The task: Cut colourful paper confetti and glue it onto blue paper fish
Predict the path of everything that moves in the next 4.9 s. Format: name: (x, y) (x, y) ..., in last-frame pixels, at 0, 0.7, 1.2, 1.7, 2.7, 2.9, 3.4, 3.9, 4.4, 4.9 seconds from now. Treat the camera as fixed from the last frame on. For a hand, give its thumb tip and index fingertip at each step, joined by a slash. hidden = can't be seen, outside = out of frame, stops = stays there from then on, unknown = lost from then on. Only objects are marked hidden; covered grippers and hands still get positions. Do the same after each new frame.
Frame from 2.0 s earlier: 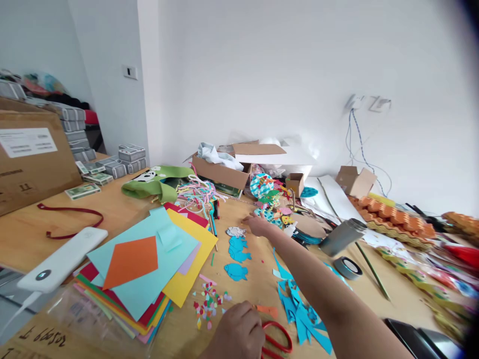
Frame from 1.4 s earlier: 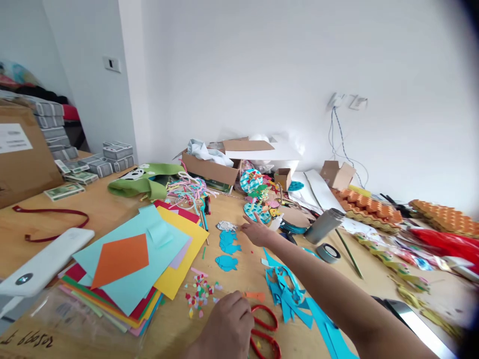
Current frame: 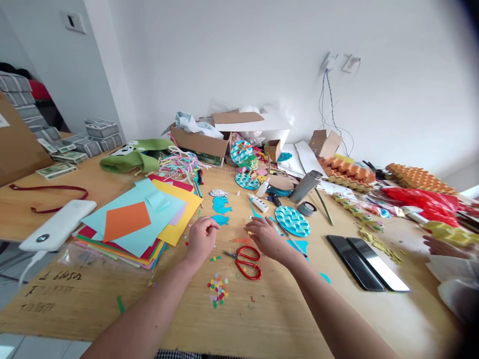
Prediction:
red-handled scissors: (244, 260) (249, 257) (262, 239) (227, 251) (217, 237) (217, 239) (216, 236) (209, 229) stops
left hand: (210, 227)/(219, 231) (209, 227)/(219, 230) (219, 232)/(226, 234) (237, 244)/(239, 235) (224, 230)/(225, 226) (223, 229)/(225, 226) (222, 227)/(223, 223) (212, 219)/(215, 217) stops
right hand: (254, 235)/(245, 235) (251, 257)/(249, 256) (265, 237)/(264, 240) (244, 244)/(241, 243) (262, 236)/(252, 225) (263, 236)/(253, 223) (253, 240)/(240, 231) (232, 249)/(217, 242) (243, 270)/(222, 264) outside/(240, 308)

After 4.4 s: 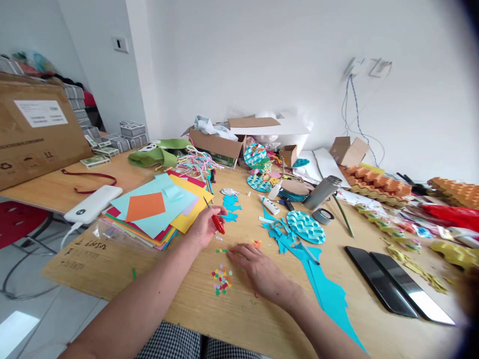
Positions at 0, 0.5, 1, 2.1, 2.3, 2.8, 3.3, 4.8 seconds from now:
red-handled scissors: (216, 220) (215, 219) (216, 221) (237, 220) (264, 220) (265, 234) (258, 233) (277, 263)
left hand: (220, 211)/(223, 210) (218, 210)/(222, 210) (219, 212)/(222, 210) (231, 213)/(236, 211) (238, 221)/(236, 216) (219, 215)/(222, 213) (208, 225)/(221, 223) (221, 230)/(228, 228)
right hand: (248, 264)/(227, 256) outside/(241, 296) (250, 310)/(243, 267) (230, 223)/(232, 223) (255, 215)/(258, 219) (256, 227)/(258, 232) (255, 232)/(256, 231) (277, 253)/(271, 254)

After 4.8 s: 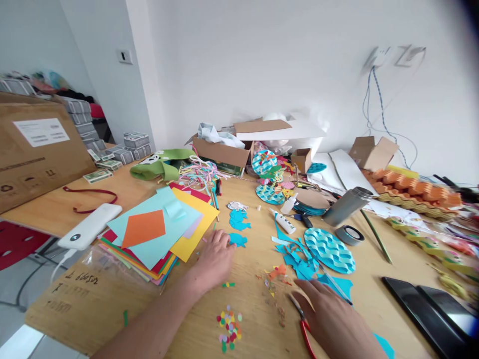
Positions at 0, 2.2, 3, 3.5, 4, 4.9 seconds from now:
blue paper fish: (238, 240) (241, 258) (242, 264) stops
blue paper fish: (239, 225) (243, 245) stops
blue paper fish: hidden (238, 217) (238, 217) (238, 217) (238, 218) (254, 229)
left hand: (227, 257)/(235, 253) (230, 267)/(240, 248) (239, 265)/(245, 254) (241, 264)/(244, 253) (241, 263)/(242, 254) (229, 257)/(237, 252)
right hand: (296, 292)/(288, 290) (258, 259)/(244, 260) (256, 242)/(248, 240) (246, 228)/(243, 231) (242, 218)/(248, 218) (258, 229)/(264, 226)

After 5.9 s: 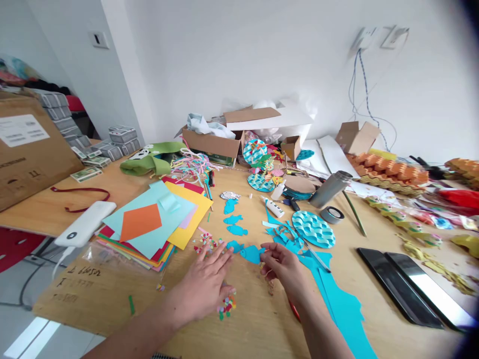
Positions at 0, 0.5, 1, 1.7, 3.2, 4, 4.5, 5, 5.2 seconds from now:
white glue bottle with label: (274, 208) (274, 208) (274, 208) (277, 196) (207, 278) (243, 249) (244, 248) (238, 245) (233, 243)
blue paper fish: (252, 254) (251, 266) (232, 265) (232, 265) (242, 275) stops
left hand: (237, 289)/(238, 261) (216, 271)/(218, 244) (223, 248)/(222, 233) (223, 232)/(230, 223) (210, 276)/(208, 272) (243, 251)/(248, 250) (242, 256)/(248, 257) (245, 256)/(246, 232) (240, 248)/(242, 234)
right hand: (259, 253)/(261, 248) (258, 265)/(259, 258) (251, 255)/(247, 254) (277, 205)/(276, 194) (240, 265)/(241, 262) (240, 250)/(237, 236) (242, 248)/(238, 235) (234, 255)/(232, 249) (238, 254)/(238, 241)

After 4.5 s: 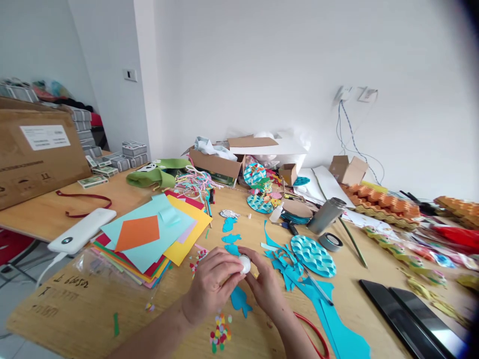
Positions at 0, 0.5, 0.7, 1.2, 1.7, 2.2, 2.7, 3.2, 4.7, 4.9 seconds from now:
white glue bottle with label: (243, 265) (237, 263) (234, 261) (233, 262) (236, 264) (240, 268) (237, 265) (236, 266) (237, 268) (239, 270)
left hand: (242, 272)/(248, 272) (244, 272)/(245, 248) (240, 264)/(242, 249) (231, 262)/(239, 248) (229, 263)/(241, 253) (232, 265)/(246, 257) (231, 264)/(241, 253) (230, 265)/(242, 255) (232, 269)/(242, 257) (235, 270)/(245, 258)
right hand: (241, 267)/(237, 252) (232, 273)/(230, 266) (237, 271)/(237, 258) (252, 261)/(248, 265) (253, 261)/(250, 270) (257, 267)/(257, 278) (256, 263)/(253, 270) (255, 266)/(252, 273) (257, 265)/(259, 274) (258, 264)/(262, 278)

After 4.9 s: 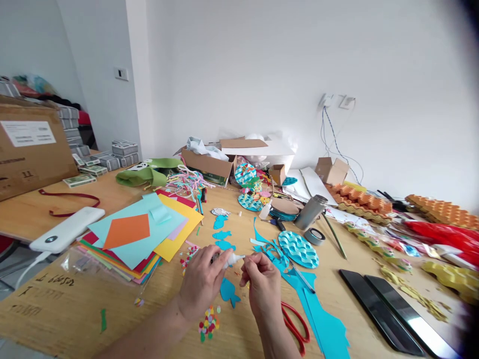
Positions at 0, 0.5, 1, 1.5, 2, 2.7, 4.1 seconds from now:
white glue bottle with label: (226, 259) (227, 268) (225, 262) (225, 262) (228, 264) (229, 267) (230, 270)
left hand: (223, 262)/(233, 250) (238, 281)/(239, 256) (235, 271)/(233, 258) (233, 272)/(233, 259) (230, 268)/(236, 257) (238, 280)/(240, 266) (243, 287)/(235, 260)
right hand: (244, 254)/(248, 267) (248, 257)/(253, 270) (242, 255)/(242, 255) (244, 257)/(242, 261) (245, 259)/(247, 266) (248, 257)/(250, 267) (246, 256)/(252, 267)

